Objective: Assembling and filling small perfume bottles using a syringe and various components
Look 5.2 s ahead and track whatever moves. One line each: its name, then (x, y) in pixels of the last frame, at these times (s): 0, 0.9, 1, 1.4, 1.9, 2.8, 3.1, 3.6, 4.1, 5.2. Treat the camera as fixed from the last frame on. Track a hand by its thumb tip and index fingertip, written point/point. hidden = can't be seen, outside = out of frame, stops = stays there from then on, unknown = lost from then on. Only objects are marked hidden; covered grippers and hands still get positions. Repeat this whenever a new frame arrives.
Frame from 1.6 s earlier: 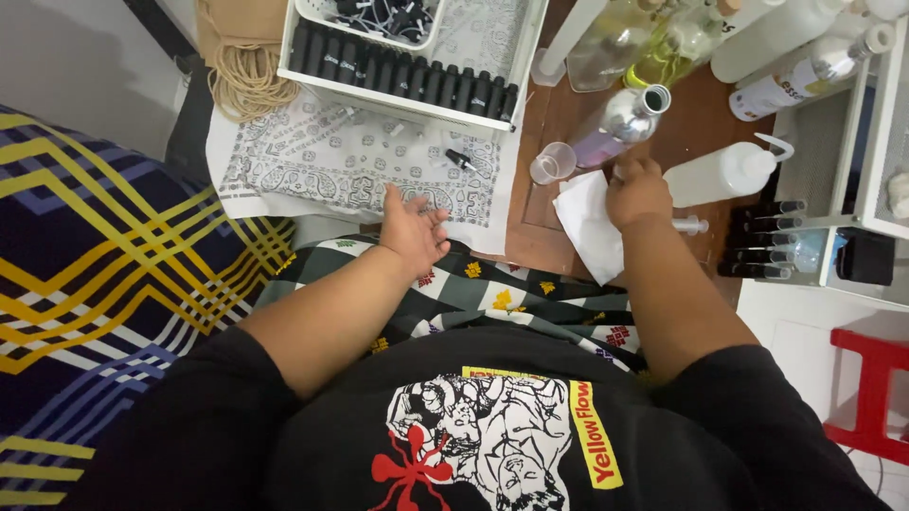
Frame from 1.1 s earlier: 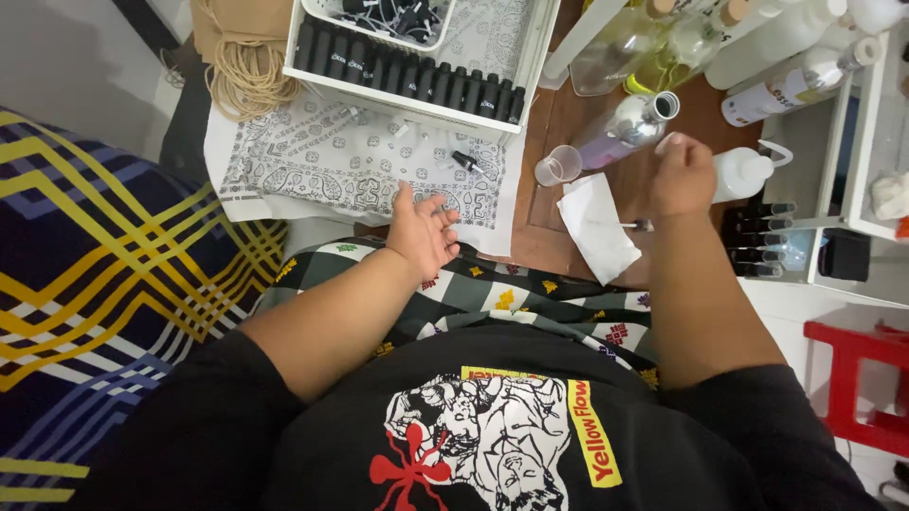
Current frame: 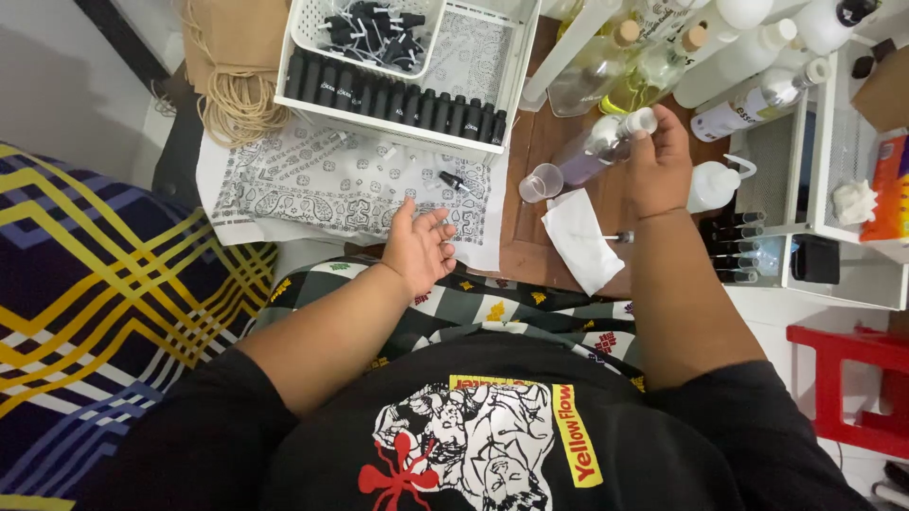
right hand: (642, 135)/(663, 109) (627, 135)/(649, 104) (630, 129)/(648, 103) (630, 130)/(643, 104) (613, 129)/(651, 116) (639, 130)/(663, 104) (620, 125)/(657, 106) (635, 126)/(657, 119) (629, 132)/(650, 116) (635, 132)/(648, 108)

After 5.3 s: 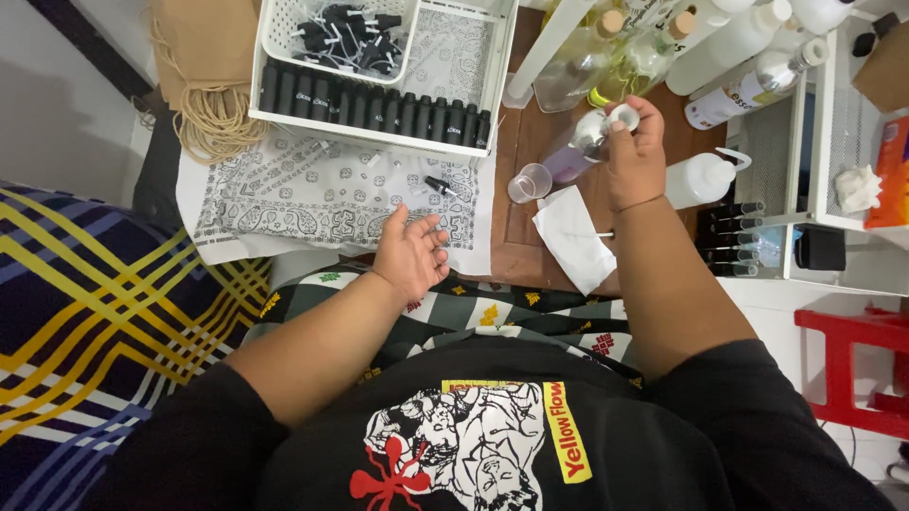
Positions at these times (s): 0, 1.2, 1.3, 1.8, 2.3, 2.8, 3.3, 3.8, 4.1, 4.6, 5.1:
aluminium bottle with purple label: (584, 145) (595, 140) (603, 135) (646, 125) (694, 129) (721, 130) (733, 131) stops
white screw cap: (625, 118) hidden hidden hidden hidden (783, 103) stops
white squeeze wash bottle: (696, 182) (696, 182) (696, 182) (696, 182) (696, 182) (696, 182) (719, 185) (685, 183) (653, 176) (645, 172) (653, 171)
right hand: (616, 123)/(631, 101) (618, 113)/(638, 107) (632, 104)/(657, 95) (688, 91)/(722, 105) (730, 106)/(774, 105) (764, 109)/(784, 107) (666, 170)/(720, 158) (614, 184)/(657, 149) (585, 186)/(619, 146) (585, 180)/(633, 137) (593, 179)/(625, 152)

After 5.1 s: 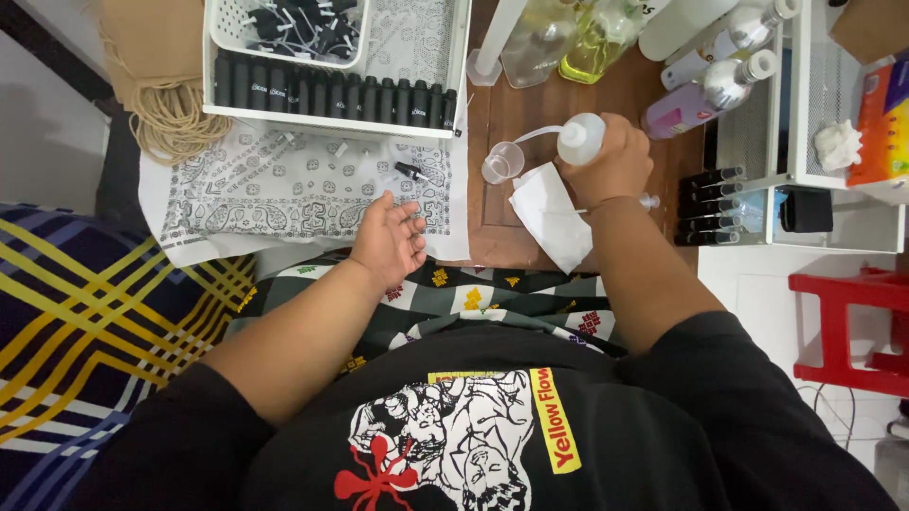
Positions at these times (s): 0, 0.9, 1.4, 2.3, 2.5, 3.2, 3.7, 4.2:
white squeeze wash bottle: (591, 143) (619, 145) (618, 143) (623, 150) (619, 150) (621, 150) (608, 153) (607, 152)
right hand: (568, 157)/(598, 126) (590, 164)/(619, 120) (604, 150)/(615, 115) (605, 160)/(628, 117) (599, 161)/(629, 117) (596, 169)/(630, 124) stops

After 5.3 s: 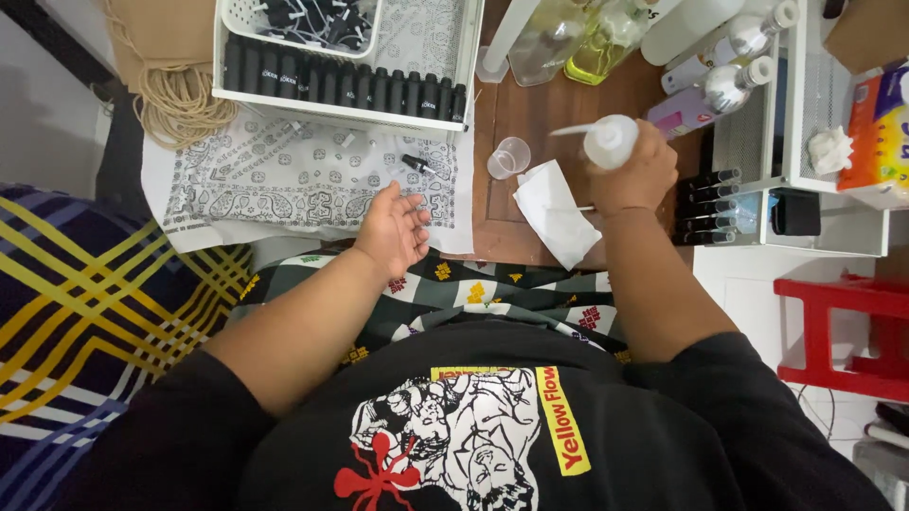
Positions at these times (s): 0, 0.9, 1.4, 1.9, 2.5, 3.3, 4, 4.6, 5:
white squeeze wash bottle: (615, 146) (633, 159) stops
small clear measuring cup: (508, 158) (508, 158) (508, 158) (506, 153) (498, 204) (513, 253) (505, 264) stops
plastic syringe with needle: (588, 209) (588, 209) (588, 209) (591, 215) (595, 211) (566, 258) (558, 260) (562, 248) (563, 269)
left hand: (395, 184)/(417, 201) (426, 191)/(424, 198) (466, 178)/(452, 168) (510, 173)/(472, 128) (505, 217)/(472, 190) (514, 273)/(510, 227) (511, 284)/(512, 235) stops
right hand: (595, 157)/(631, 132) (624, 217)/(626, 188) (612, 215)/(608, 199) (610, 226)/(602, 213) (603, 229)/(610, 201) (574, 277)/(582, 238) (559, 280)/(568, 253) (566, 261)/(575, 241) (561, 283)/(567, 263)

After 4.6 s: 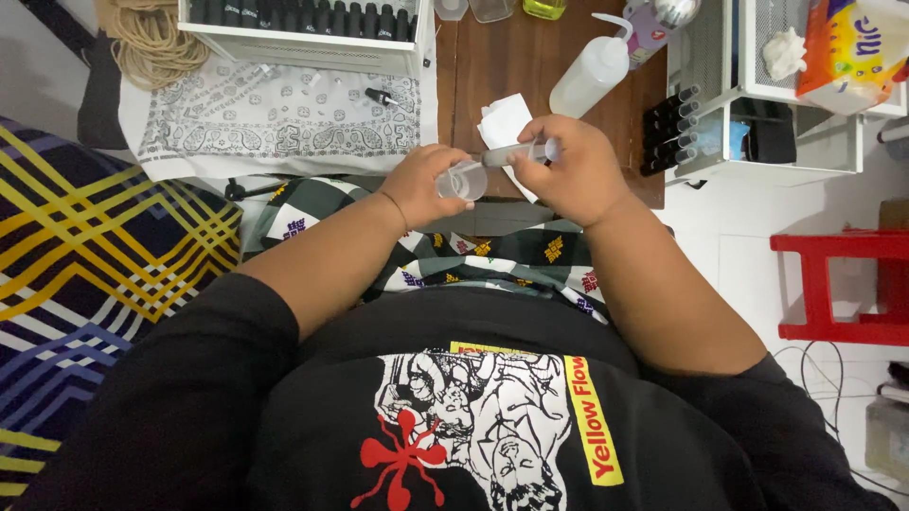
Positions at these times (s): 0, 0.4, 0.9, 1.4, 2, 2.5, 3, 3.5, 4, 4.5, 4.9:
plastic syringe with needle: (516, 153) (515, 172) (515, 167) (514, 164) (509, 167) (511, 161) (505, 150) (503, 161) (511, 157) (513, 150) (503, 161)
right hand: (516, 160)/(525, 141) (512, 181)/(517, 162) (513, 167)/(522, 155) (511, 164)/(517, 149) (506, 160)/(514, 155) (505, 152)/(511, 153) (502, 144)/(507, 143) (512, 134)/(511, 150) (521, 135)/(523, 145) (518, 135)/(521, 145) (509, 151)/(511, 156)

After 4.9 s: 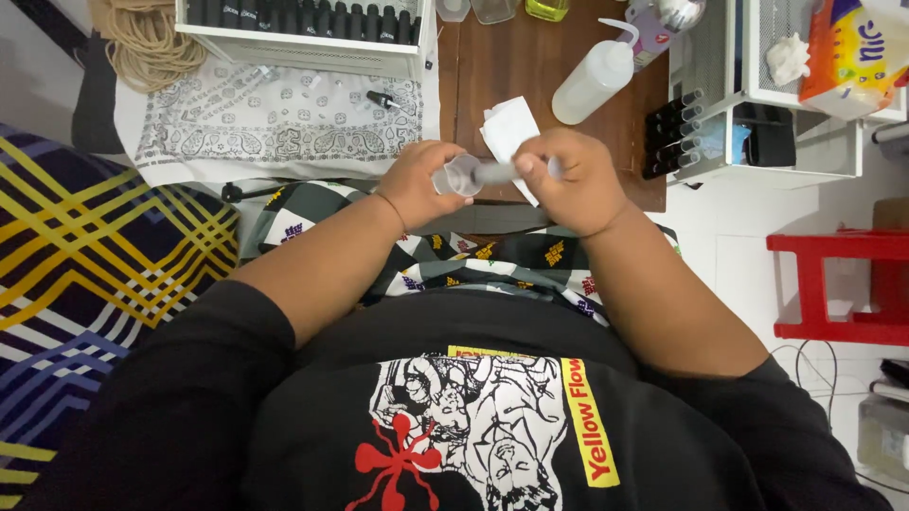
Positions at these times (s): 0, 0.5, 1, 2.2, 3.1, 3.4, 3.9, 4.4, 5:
plastic syringe with needle: (513, 170) (503, 164) (508, 151) (507, 179) (494, 161) (501, 154) (501, 152) (498, 164) (503, 160)
left hand: (473, 202)/(469, 155) (471, 202)/(466, 153) (468, 201)/(465, 153) (473, 208)/(471, 158) (470, 208)/(469, 161) (471, 207)/(468, 160) (471, 204)/(468, 157) (463, 196)/(465, 147) (451, 185)/(458, 141)
right hand: (515, 157)/(517, 162) (497, 178)/(512, 146) (512, 160)/(515, 134) (500, 188)/(506, 166) (490, 173)/(491, 152) (498, 164)/(498, 135) (499, 159)/(504, 132) (494, 183)/(497, 158) (500, 174)/(507, 149)

